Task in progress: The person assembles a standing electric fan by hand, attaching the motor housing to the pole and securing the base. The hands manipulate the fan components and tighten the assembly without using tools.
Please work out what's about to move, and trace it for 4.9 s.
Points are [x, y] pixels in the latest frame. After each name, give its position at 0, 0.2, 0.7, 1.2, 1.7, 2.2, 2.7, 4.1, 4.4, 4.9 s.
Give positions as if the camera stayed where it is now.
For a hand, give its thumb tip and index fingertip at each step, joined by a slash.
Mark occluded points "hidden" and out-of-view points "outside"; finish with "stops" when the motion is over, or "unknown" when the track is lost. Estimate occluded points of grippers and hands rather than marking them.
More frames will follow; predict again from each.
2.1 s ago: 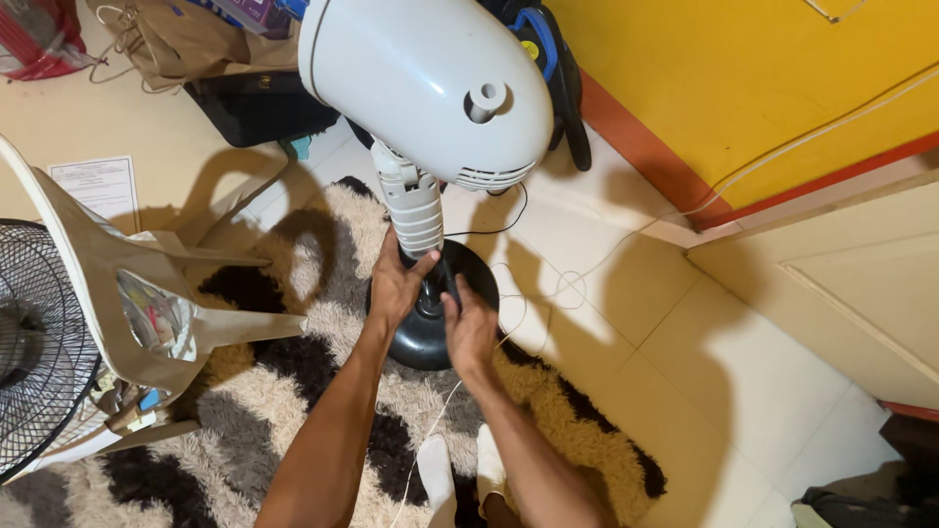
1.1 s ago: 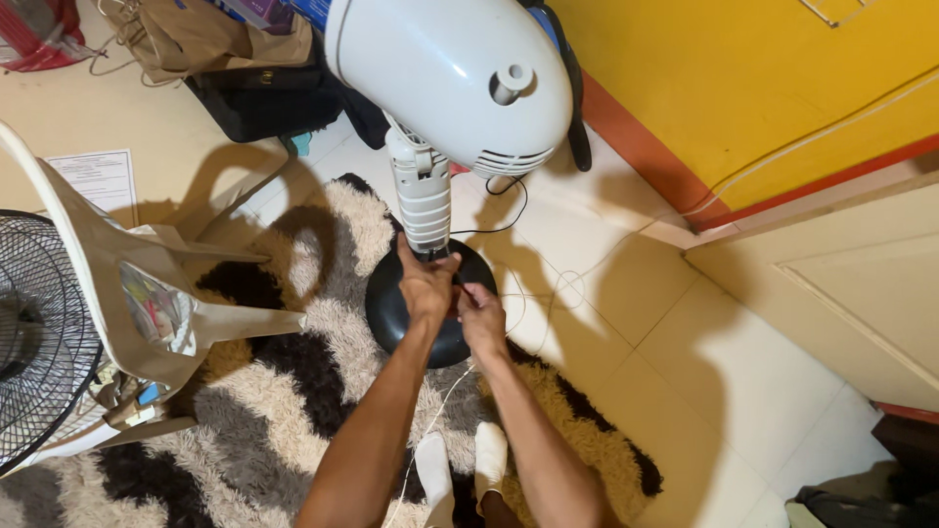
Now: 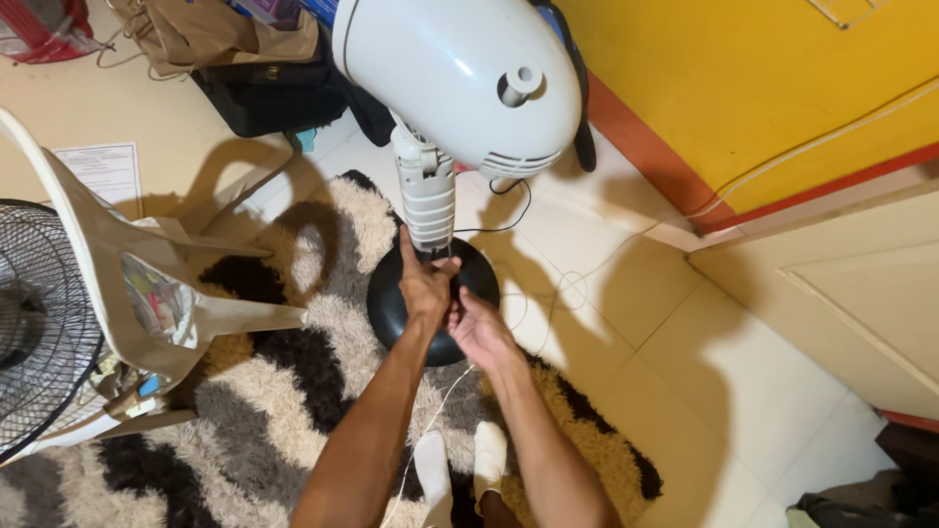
left hand: [456, 265]/[400, 229] [460, 262]/[398, 228] [448, 254]/[403, 213] [446, 260]/[403, 232] [458, 266]/[458, 272] [449, 264]/[463, 269] [454, 263]/[462, 268] [443, 267]/[456, 269] [443, 265]/[450, 261] [438, 265]/[443, 257]
right hand: [459, 283]/[450, 287] [460, 299]/[459, 294] [460, 286]/[442, 290] [449, 297]/[466, 292] [471, 292]/[455, 290] [460, 292]/[449, 299] [460, 295]/[451, 294] [458, 294]/[452, 290] [456, 300]/[455, 295] [458, 312]/[460, 303]

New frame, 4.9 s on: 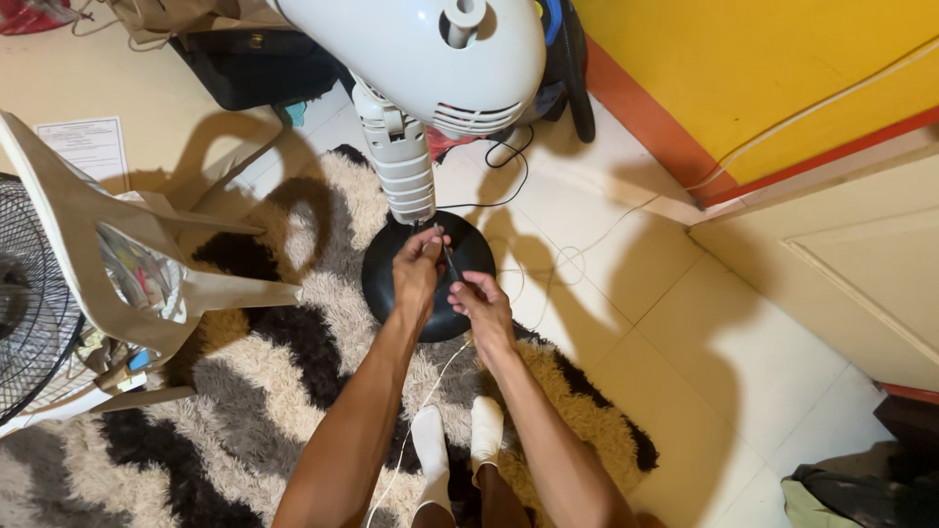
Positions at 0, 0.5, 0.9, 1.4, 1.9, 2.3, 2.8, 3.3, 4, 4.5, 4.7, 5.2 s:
white standing fan with black base: [405, 179] [405, 179] [405, 179] [405, 179] [405, 179] [405, 179] [405, 179] [412, 158] [428, 146] [440, 140] [434, 138] [428, 136]
black-handled screwdriver: [452, 265] [443, 309] [411, 324] [432, 302] [428, 292] [416, 280] [413, 269] [416, 247] [428, 221] [425, 232] [425, 229] [417, 229]
left hand: [436, 240]/[441, 232] [425, 267]/[426, 264] [404, 271]/[404, 272] [397, 259]/[389, 251] [411, 259]/[410, 249] [401, 233]/[402, 221] [398, 216]/[388, 176] [418, 227]/[399, 168] [401, 178]/[430, 156] [409, 178]/[434, 159] [405, 174]/[432, 156] [400, 174]/[423, 149]
right hand: [457, 287]/[458, 278] [439, 320]/[439, 312] [398, 334]/[406, 325] [423, 315]/[430, 300] [426, 299]/[430, 283] [412, 289]/[414, 274] [410, 280]/[414, 263] [410, 255]/[414, 238] [419, 220]/[428, 221] [418, 229]/[416, 228] [423, 221]/[412, 225] [412, 233]/[422, 229]

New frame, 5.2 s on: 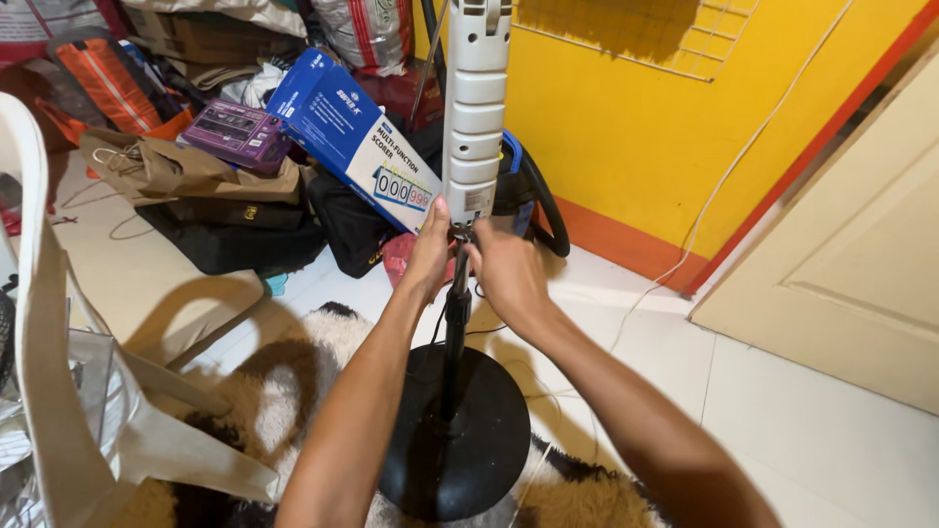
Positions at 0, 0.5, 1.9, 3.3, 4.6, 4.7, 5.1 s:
left hand: [438, 201]/[452, 193] [439, 201]/[452, 191] [434, 209]/[447, 198] [469, 232]/[476, 248] [462, 233]/[482, 235] stops

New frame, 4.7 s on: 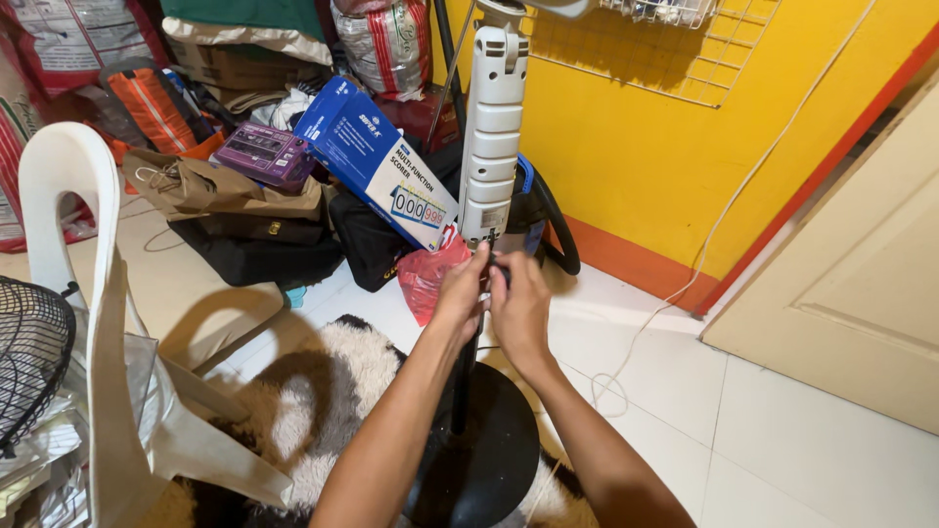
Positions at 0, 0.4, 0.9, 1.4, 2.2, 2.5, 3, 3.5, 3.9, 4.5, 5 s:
black-handled screwdriver: [499, 267] [501, 261] [504, 266] [505, 264] [511, 270] [518, 268] [531, 277] [524, 268] [513, 292] outside [137, 509]
left hand: [482, 250]/[497, 256] [482, 247]/[498, 253] [484, 244]/[498, 252] [482, 244]/[492, 254] [476, 246]/[494, 249] [479, 240]/[493, 251] [476, 244]/[495, 249] [471, 253]/[489, 252] [476, 272]/[489, 270] [285, 331]/[277, 314] [246, 450]/[242, 435]
right hand: [495, 266]/[500, 259] [494, 263]/[505, 256] [494, 264]/[501, 253] [500, 266]/[501, 253] [484, 268]/[511, 243] [491, 272]/[488, 251] [491, 273]/[502, 255] [488, 262]/[504, 253] [498, 292]/[504, 282] [297, 347]/[295, 328] [258, 452]/[255, 430]

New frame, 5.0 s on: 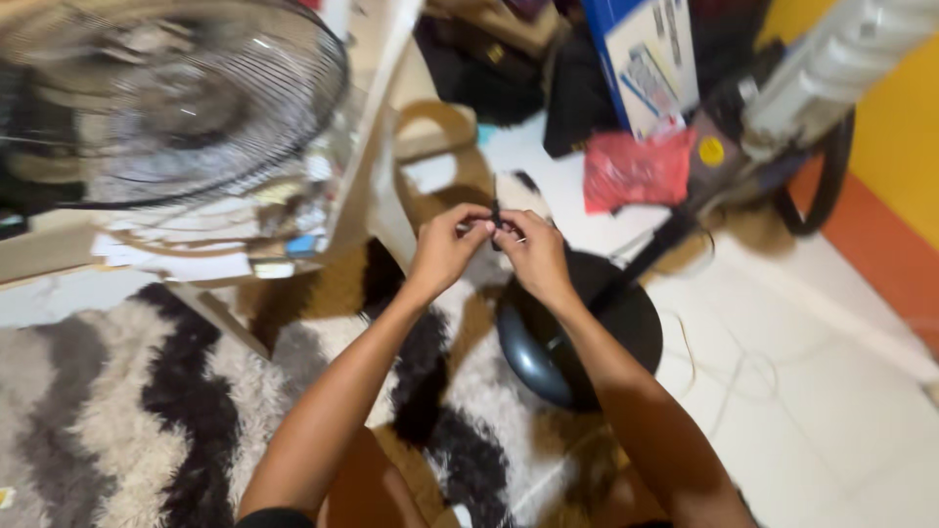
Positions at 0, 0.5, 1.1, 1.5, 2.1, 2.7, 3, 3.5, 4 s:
white standing fan with black base: [836, 66] [836, 66] [836, 66] [836, 66] outside outside outside outside outside
black-handled screwdriver: [497, 223] [519, 333] [529, 340] [727, 347] [727, 347] [727, 347] [727, 347] hidden hidden
left hand: [488, 226]/[486, 212] [512, 336]/[502, 338] [514, 355]/[508, 351] [692, 268]/[687, 234] [813, 240]/[798, 246] [850, 232]/[833, 234] [878, 242]/[862, 239] [929, 292]/[923, 279] [938, 267]/[910, 280]
right hand: [495, 233]/[498, 213] [554, 337]/[561, 328] [608, 345]/[610, 338] [788, 281]/[796, 273] [912, 131]/outside [938, 141]/outside outside outside outside

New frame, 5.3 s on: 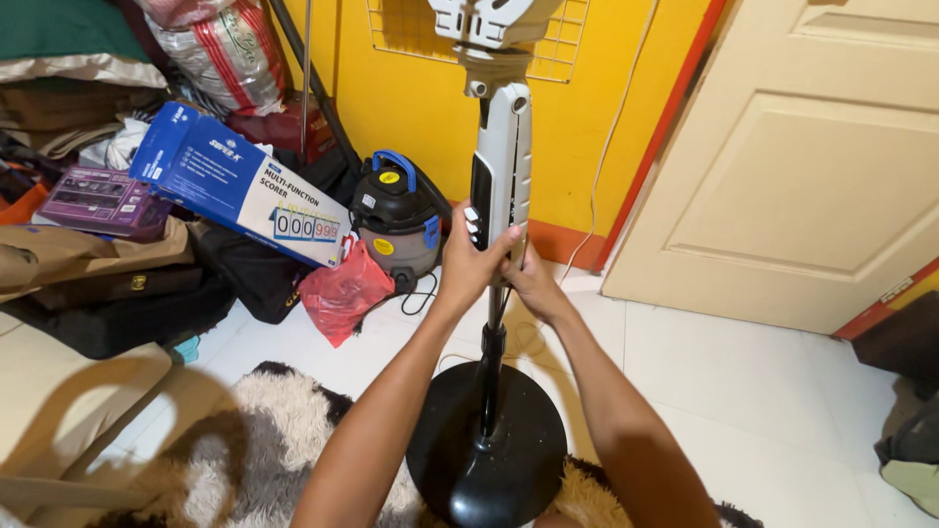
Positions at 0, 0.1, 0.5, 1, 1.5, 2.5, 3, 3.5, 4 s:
left hand: [516, 230]/[483, 203] [515, 231]/[484, 203] [514, 230]/[489, 205] [508, 230]/[483, 203] [503, 234]/[480, 203] [490, 241]/[473, 213] [486, 242]/[472, 212] [487, 245]/[474, 220] [484, 246]/[474, 224]
right hand: [503, 259]/[499, 235] [510, 265]/[501, 237] [527, 261]/[503, 246] [526, 257]/[513, 239] [519, 250]/[514, 228] [514, 255]/[513, 229] [515, 257]/[531, 232] [486, 262]/[479, 247] [479, 269]/[476, 253]

